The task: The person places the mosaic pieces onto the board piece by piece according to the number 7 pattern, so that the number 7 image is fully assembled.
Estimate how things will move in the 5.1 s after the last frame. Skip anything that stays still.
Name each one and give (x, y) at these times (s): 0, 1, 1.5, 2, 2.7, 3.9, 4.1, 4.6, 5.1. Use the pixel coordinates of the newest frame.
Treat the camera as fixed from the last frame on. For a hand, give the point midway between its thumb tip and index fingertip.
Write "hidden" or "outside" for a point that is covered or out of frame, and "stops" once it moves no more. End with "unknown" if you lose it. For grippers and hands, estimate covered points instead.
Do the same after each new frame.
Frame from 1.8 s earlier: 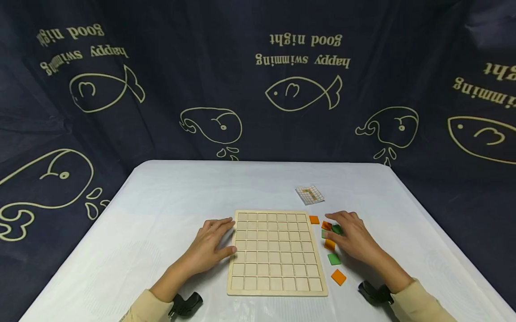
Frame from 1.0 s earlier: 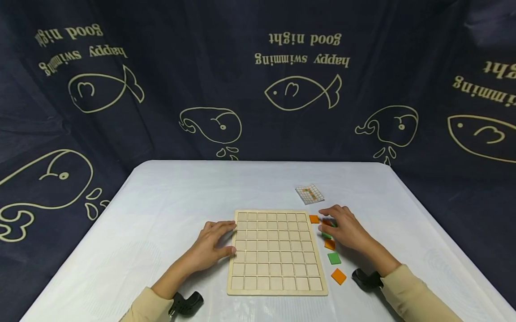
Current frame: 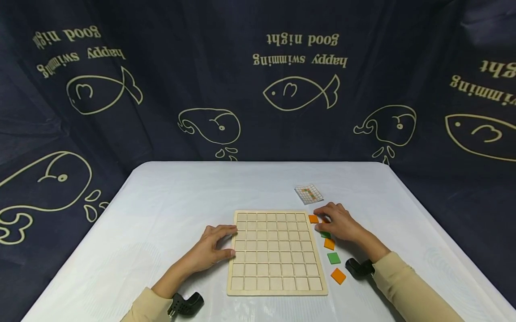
orange square mosaic tile: (314, 218) (314, 218) (314, 218) (314, 218) (313, 218) (308, 216) (303, 217) (290, 218) (281, 218)
right hand: (316, 220) (316, 221) (317, 220) (317, 220) (317, 220) (312, 218) (308, 218) (294, 220) (285, 221)

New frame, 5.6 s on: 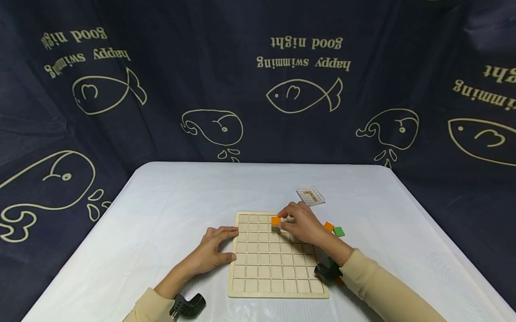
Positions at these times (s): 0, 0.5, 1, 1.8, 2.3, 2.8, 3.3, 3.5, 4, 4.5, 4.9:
orange square mosaic tile: (276, 221) (268, 220) (264, 222) (263, 225) stops
right hand: (279, 223) (272, 221) (267, 223) (266, 228) (266, 229) (266, 229) (266, 229) (266, 227) (269, 223) (280, 219) (292, 219)

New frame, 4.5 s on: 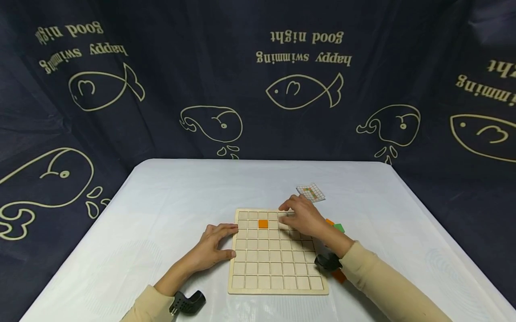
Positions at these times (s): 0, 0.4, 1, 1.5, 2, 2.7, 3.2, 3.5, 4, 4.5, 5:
green square mosaic tile: (339, 228) (339, 228) (339, 228) (339, 228) (339, 228) (339, 228) (339, 229) (338, 230) (339, 230) (338, 228) (328, 223)
right hand: (280, 216) (292, 216) (313, 218) (329, 222) (340, 227) (343, 230) (343, 232) (343, 232) (344, 233) (344, 229) (333, 225)

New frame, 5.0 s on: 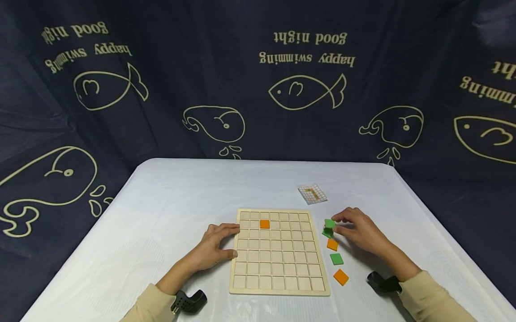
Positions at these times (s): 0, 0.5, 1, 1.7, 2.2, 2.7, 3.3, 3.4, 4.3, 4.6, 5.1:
green square mosaic tile: (330, 224) (312, 219) (299, 217) (284, 218) (279, 220) (275, 222) stops
right hand: (334, 226) (317, 222) (303, 220) (287, 221) (281, 222) (279, 224) (278, 226) (278, 226) (277, 227) (278, 226) (289, 219)

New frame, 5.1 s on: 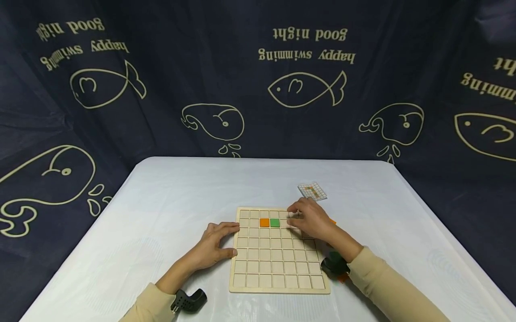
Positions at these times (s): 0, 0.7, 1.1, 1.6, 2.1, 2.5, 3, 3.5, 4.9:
right hand: (289, 218) (316, 219) (329, 224) (337, 224) (334, 223) (332, 223) (335, 225) (337, 227) (339, 224)

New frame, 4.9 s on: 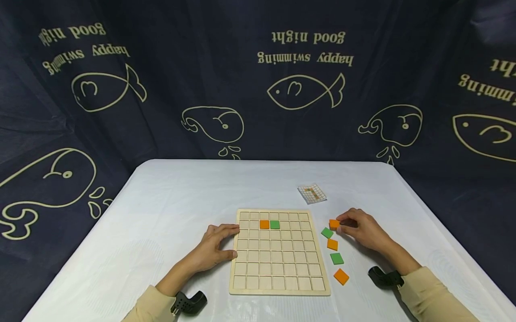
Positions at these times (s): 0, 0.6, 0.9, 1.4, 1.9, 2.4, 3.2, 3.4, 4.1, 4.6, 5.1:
orange square mosaic tile: (334, 224) (323, 221) (315, 220) (302, 219) (294, 218) (288, 219) (287, 222) stops
right hand: (339, 226) (329, 224) (320, 223) (307, 221) (297, 220) (292, 221) (290, 224) stops

